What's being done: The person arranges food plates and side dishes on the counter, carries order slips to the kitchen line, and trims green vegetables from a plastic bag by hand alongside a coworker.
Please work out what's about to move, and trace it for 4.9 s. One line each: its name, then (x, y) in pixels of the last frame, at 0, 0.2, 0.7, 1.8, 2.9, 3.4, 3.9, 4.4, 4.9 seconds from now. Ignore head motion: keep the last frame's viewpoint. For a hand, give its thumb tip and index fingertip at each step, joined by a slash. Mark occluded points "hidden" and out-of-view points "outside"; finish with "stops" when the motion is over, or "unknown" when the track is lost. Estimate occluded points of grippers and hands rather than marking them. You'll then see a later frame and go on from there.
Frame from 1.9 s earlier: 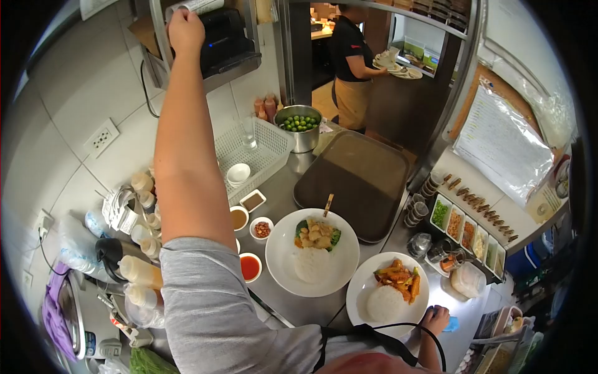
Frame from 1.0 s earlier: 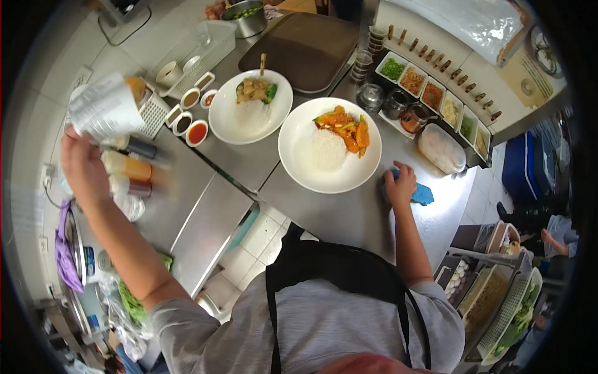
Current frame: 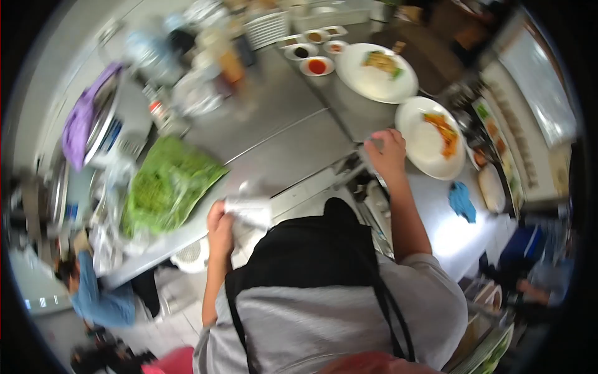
white paper order slip: (248, 210) (224, 195) (187, 176) (201, 278) outside outside hidden hidden hidden
white paper order slip: (235, 170) (195, 184) (150, 190) (193, 296) (210, 360) hidden hidden hidden hidden
left hand: (233, 212)/(234, 210) (214, 203)/(215, 202) (165, 198)/(194, 159) (200, 277)/(200, 270) outside outside unknown
right hand: (365, 147)/(374, 136) (256, 187)/(251, 183) (196, 165)/(185, 163) unknown

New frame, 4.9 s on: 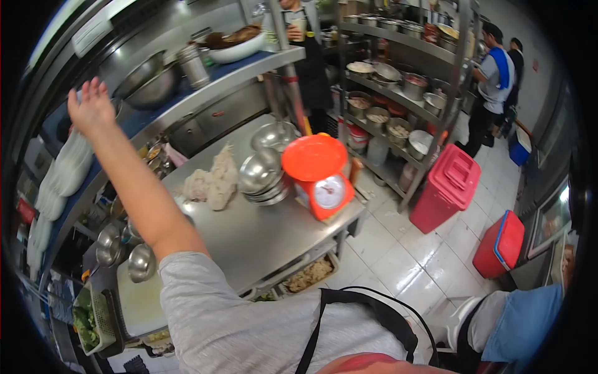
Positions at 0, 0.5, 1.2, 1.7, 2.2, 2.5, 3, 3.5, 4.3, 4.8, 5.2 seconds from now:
white paper order slip: hidden hidden (505, 263) (522, 220) (511, 165) (502, 136) (487, 83) (473, 55) hidden hidden hidden
left hand: (72, 92)/(81, 86) (356, 64)/(371, 61) (469, 57)/(452, 49) (459, 60)/(448, 52) (452, 56)/(451, 56) (457, 57)/(451, 55) (491, 87)/(486, 86) (473, 56)/(471, 53) outside unknown
right hand: (405, 310)/(403, 312) (462, 310)/(461, 312) (505, 263)/(506, 262) (524, 221)/(523, 218) (512, 158)/(510, 153) (504, 135)/(500, 129) (490, 84)/(485, 77) (487, 80)/(484, 71) (480, 77)/(478, 69) unknown

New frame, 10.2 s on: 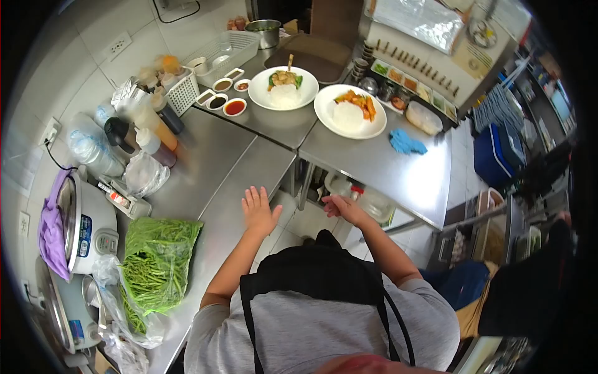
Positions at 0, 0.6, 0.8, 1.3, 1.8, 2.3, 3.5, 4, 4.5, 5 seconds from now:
white square dish of spring rolls: hidden hidden hidden hidden hidden hidden (146, 346) (125, 342) (120, 241) (215, 129)
left hand: (280, 208)/(262, 188) (272, 163)/(299, 154) (293, 177)/(290, 158) (191, 189)/(218, 166) (125, 291)/(126, 277) (129, 337)/(130, 326) (165, 349)/(165, 350) (149, 357)/(144, 356) (136, 276)/(131, 265) (205, 183)/(201, 175)
right hand: (333, 197)/(324, 202) (289, 189)/(274, 167) (294, 192)/(278, 170) (281, 175)/(277, 151) (207, 221)/(195, 205) (183, 222)/(178, 215) (193, 224)/(184, 219) (191, 224)/(183, 220) (201, 211)/(198, 209) (268, 143)/(262, 145)

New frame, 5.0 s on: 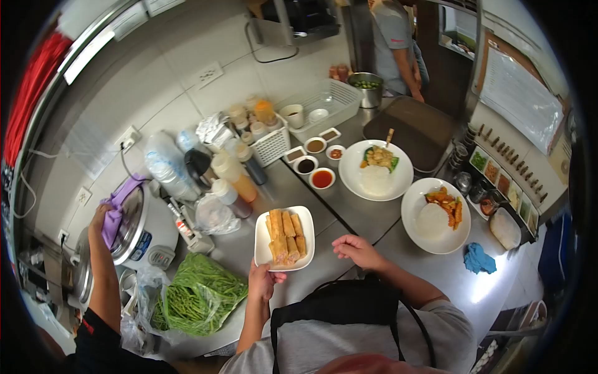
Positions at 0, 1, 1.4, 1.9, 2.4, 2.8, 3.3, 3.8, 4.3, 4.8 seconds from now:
white square dish of spring rolls: (284, 238) (277, 237) (291, 227) (385, 156) (407, 139) (425, 118) stops
wooden clothespin: hidden (544, 195) (535, 185) (418, 136) (425, 127) (443, 116) (446, 122) stops
left hand: (267, 265)/(266, 252) (261, 256)/(268, 256) (276, 251)/(278, 246) (355, 185)/(351, 175) (385, 158)/(380, 153) (374, 124)/(366, 127) (306, 148)/(303, 151) (236, 1)/(233, 4) (249, 6)/(249, 4) (284, 225)/(284, 225)
right hand: (339, 247)/(334, 245) (540, 195)/(542, 194) (539, 179)/(540, 182) (423, 131)/(424, 133) (415, 158)/(411, 159) (430, 132)/(428, 132) (430, 127)/(428, 134) (427, 131)/(425, 133) (404, 141)/(398, 134) (320, 213)/(311, 209)

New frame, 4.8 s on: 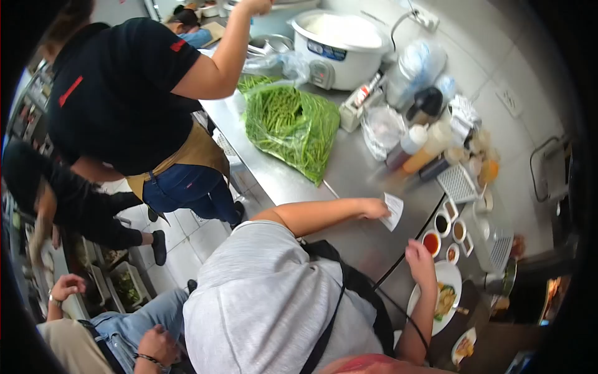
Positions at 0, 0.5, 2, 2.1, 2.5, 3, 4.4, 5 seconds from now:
left hand: (391, 214)/(388, 211) (375, 227)/(383, 216) unknown
right hand: (408, 254)/(410, 243) (382, 237)/(385, 226) unknown

